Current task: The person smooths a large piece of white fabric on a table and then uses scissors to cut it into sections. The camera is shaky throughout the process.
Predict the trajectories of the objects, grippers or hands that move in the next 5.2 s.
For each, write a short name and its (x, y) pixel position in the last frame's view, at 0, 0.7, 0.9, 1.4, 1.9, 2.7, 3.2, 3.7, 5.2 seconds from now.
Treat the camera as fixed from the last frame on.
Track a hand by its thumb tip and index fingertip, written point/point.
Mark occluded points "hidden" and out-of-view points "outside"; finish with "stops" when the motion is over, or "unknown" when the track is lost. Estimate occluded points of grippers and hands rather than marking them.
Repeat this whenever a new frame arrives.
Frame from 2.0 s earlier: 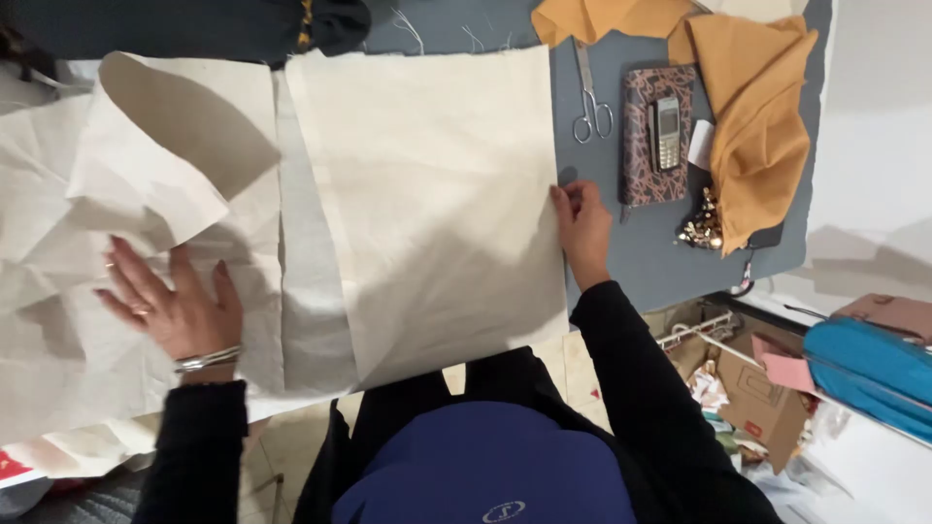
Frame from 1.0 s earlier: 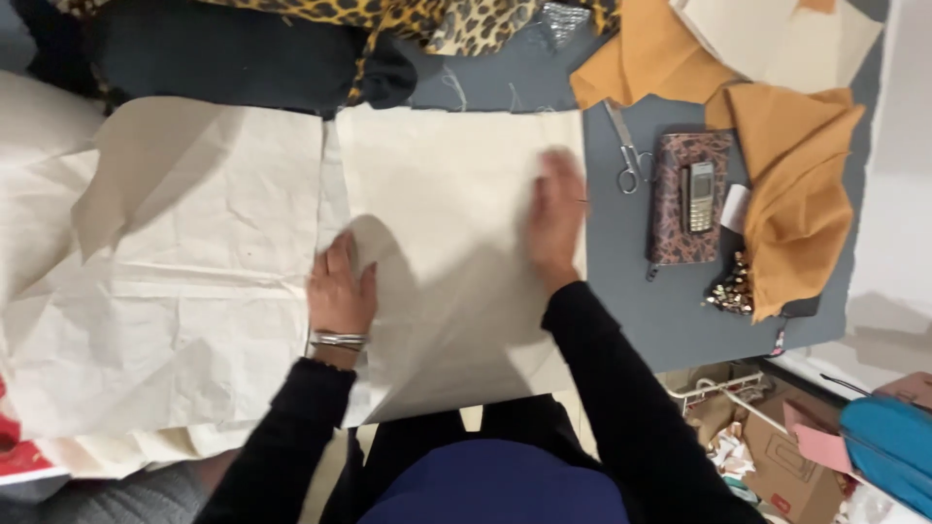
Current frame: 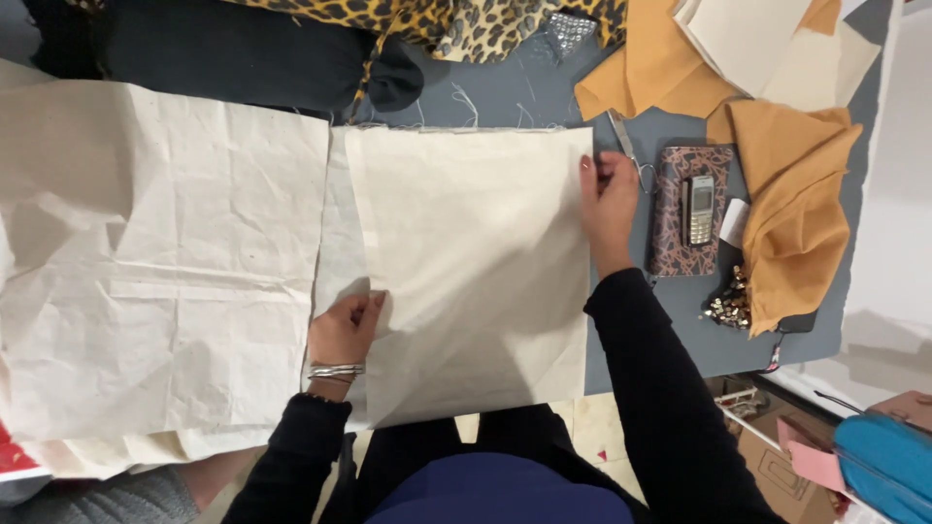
large folded off-white fabric: (459, 269) (460, 267) (461, 265) (464, 257) (458, 263) (466, 267) (464, 262) (463, 258) (469, 248)
left hand: (378, 302)/(372, 309) (380, 290)/(365, 306) (377, 288)/(359, 310) (384, 393)/(373, 391) (374, 389)/(369, 387) (379, 166)/(367, 164) (387, 169)/(375, 165) (385, 165)/(369, 167) (457, 231)/(456, 192)
right hand: (584, 159)/(601, 160) (582, 133)/(596, 146) (591, 127)/(602, 146) (575, 331)/(601, 321) (587, 383)/(599, 376) (584, 199)/(606, 184) (544, 146)/(552, 122) (578, 151)/(591, 136) (478, 275)/(492, 241)

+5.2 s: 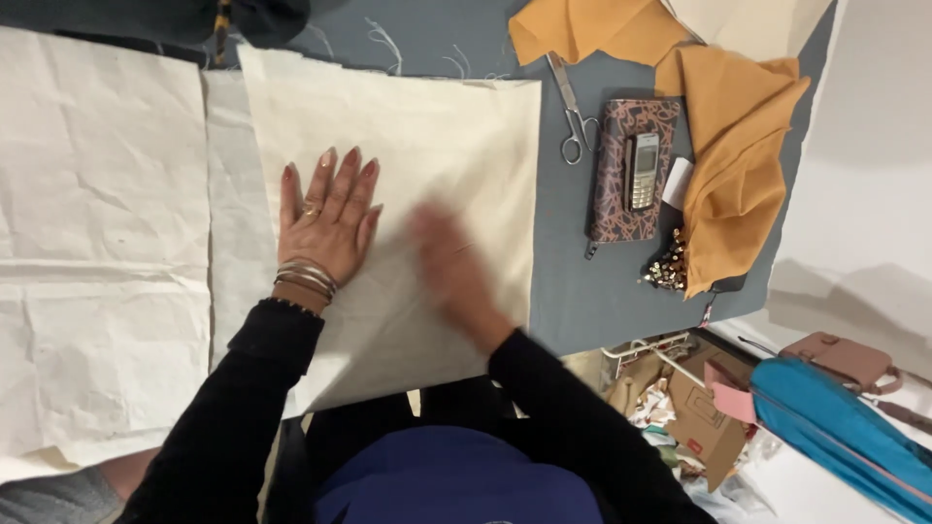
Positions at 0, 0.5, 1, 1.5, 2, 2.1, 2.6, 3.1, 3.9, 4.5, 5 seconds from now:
large folded off-white fabric: (393, 233) (393, 233) (400, 253) (396, 258) (402, 244) stops
left hand: (379, 212)/(376, 165) (348, 278)/(338, 241) (333, 380)/(291, 374) (329, 370)/(283, 371) (329, 364)/(285, 363) (331, 364)/(286, 362) (402, 347)/(388, 310) (377, 311)/(366, 280) (349, 170)/(339, 109) (318, 134)/(276, 83) (292, 141)/(258, 124)
right hand: (409, 257)/(422, 220) (494, 320)/(498, 298) (517, 374)/(520, 366) (522, 398)/(500, 378) (497, 420)/(470, 381) (497, 403)/(476, 366) (384, 398)/(359, 373) (383, 350)/(383, 302) (407, 195)/(442, 125) (525, 104)/(551, 53) (526, 137)/(541, 139)

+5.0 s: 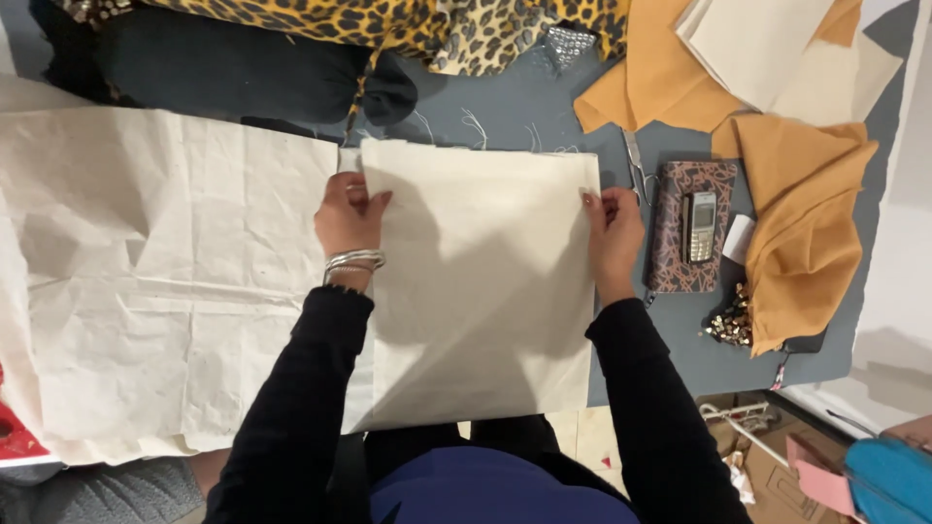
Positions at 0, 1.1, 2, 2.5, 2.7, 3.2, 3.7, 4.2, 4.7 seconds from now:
left hand: (389, 195)/(364, 182) (390, 243)/(354, 228) (385, 405)/(358, 402) (449, 407)/(419, 378) (442, 414)/(407, 383) (435, 418)/(399, 381) (448, 424)/(412, 379) (592, 405)/(588, 376) (569, 416)/(590, 393)
right hand: (588, 194)/(601, 195) (591, 182)/(603, 191) (584, 353)/(604, 332) (439, 380)/(430, 328) (399, 276)/(391, 219) (376, 201)/(369, 153) (517, 221)/(520, 161) (528, 382)/(494, 354) (540, 215)/(538, 142)

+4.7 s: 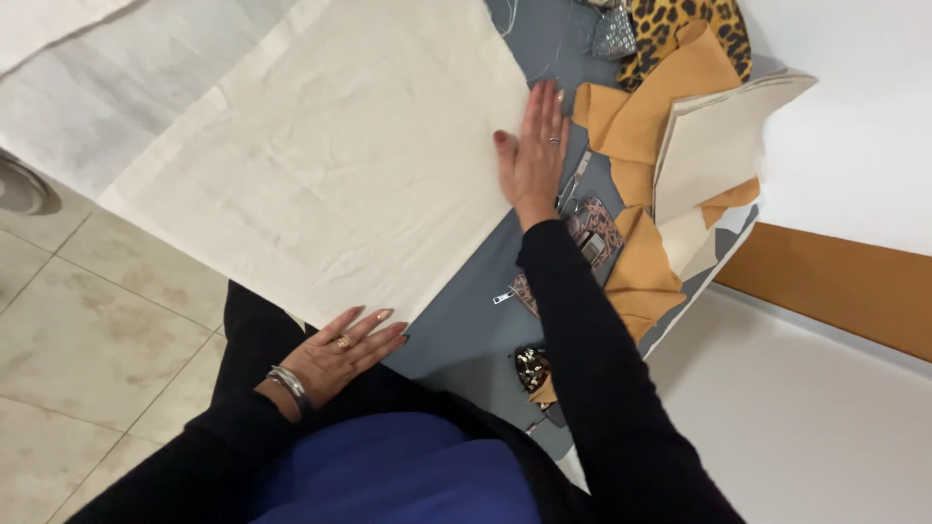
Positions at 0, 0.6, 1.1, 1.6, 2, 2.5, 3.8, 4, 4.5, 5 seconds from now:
creased beige paper pattern sheet: (36, 22) (36, 22) (36, 22) (36, 22) outside outside (367, 168) (368, 165) (377, 166) (375, 164)
left hand: (358, 354)/(404, 338) (372, 359)/(407, 345) (366, 344)/(394, 319) outside outside outside (253, 115)/(228, 108) (245, 112)/(223, 105) (255, 109)/(226, 104) (256, 115)/(229, 115)
right hand: (500, 137)/(540, 84) (439, 211)/(475, 157) (492, 154)/(539, 127) (475, 165)/(534, 140) (484, 166)/(532, 143) (467, 183)/(511, 166) (448, 270)/(472, 268) (454, 264)/(469, 263) stops

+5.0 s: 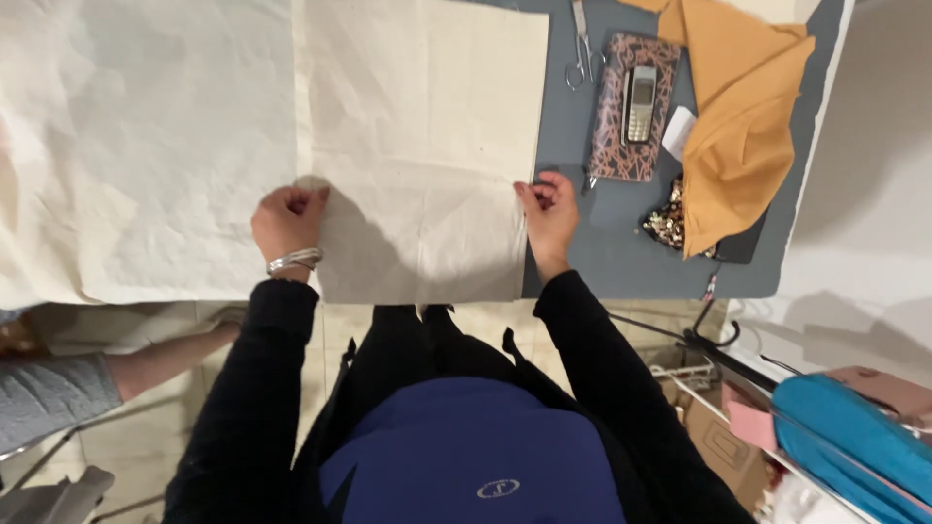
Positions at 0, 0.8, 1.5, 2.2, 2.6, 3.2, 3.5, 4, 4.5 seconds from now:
large folded off-white fabric: (255, 138) (255, 138) (255, 138) (255, 138) (255, 138) (407, 168) (413, 161) (424, 147) (424, 146)
creased beige paper pattern sheet: (422, 160) (428, 166) (427, 158) (245, 178) (107, 193) (107, 193) (107, 193) hidden hidden
left hand: (322, 192)/(311, 204) (326, 233)/(294, 213) (298, 259)/(288, 264) unknown
right hand: (521, 183)/(541, 177) (523, 186)/(544, 179) (501, 201)/(518, 183) (426, 195)/(427, 176) (503, 69)/(508, 36) (511, 42)/(513, 35) (515, 31)/(521, 20) (524, 60)/(523, 45) (523, 55)/(525, 30)

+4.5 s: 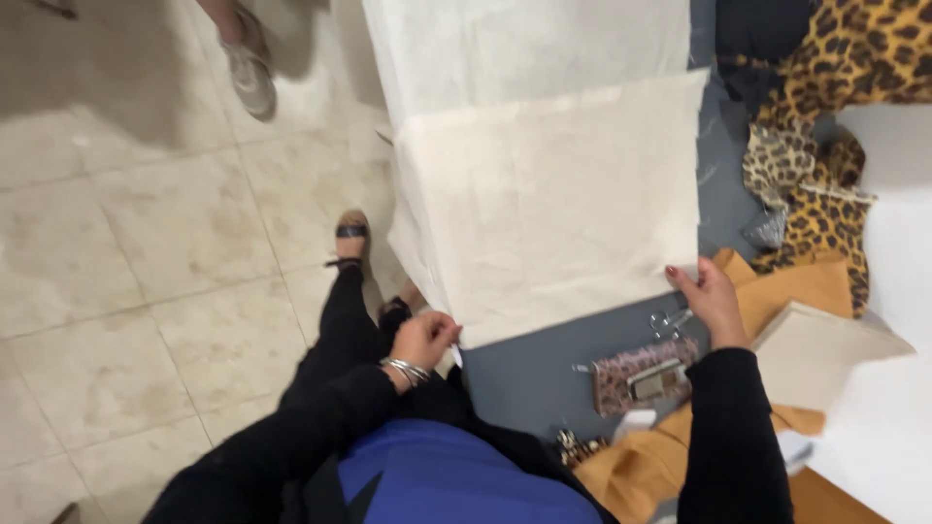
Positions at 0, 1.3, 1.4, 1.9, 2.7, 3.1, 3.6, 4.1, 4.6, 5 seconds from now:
large folded off-white fabric: (553, 204) (555, 198) (555, 199) (551, 196) (558, 218) (556, 226) (546, 232) (546, 235) (545, 240) (568, 227)
left hand: (458, 327)/(454, 329) (461, 335)/(455, 339) (462, 336)/(455, 341) (460, 340)/(455, 344) (478, 377)/(463, 378) (466, 370)/(461, 366) (470, 359)/(458, 364) (469, 372)/(461, 378) (469, 391)/(453, 385) (408, 114)/(384, 118)
right hand: (668, 267)/(681, 263) (673, 261)/(682, 261) (676, 260)/(683, 260) (693, 259)/(699, 255) (725, 279)/(721, 256) (684, 292)/(691, 285) (677, 289)/(689, 286) (680, 293)/(693, 294) (675, 283)/(689, 274) (472, 317)/(506, 281)

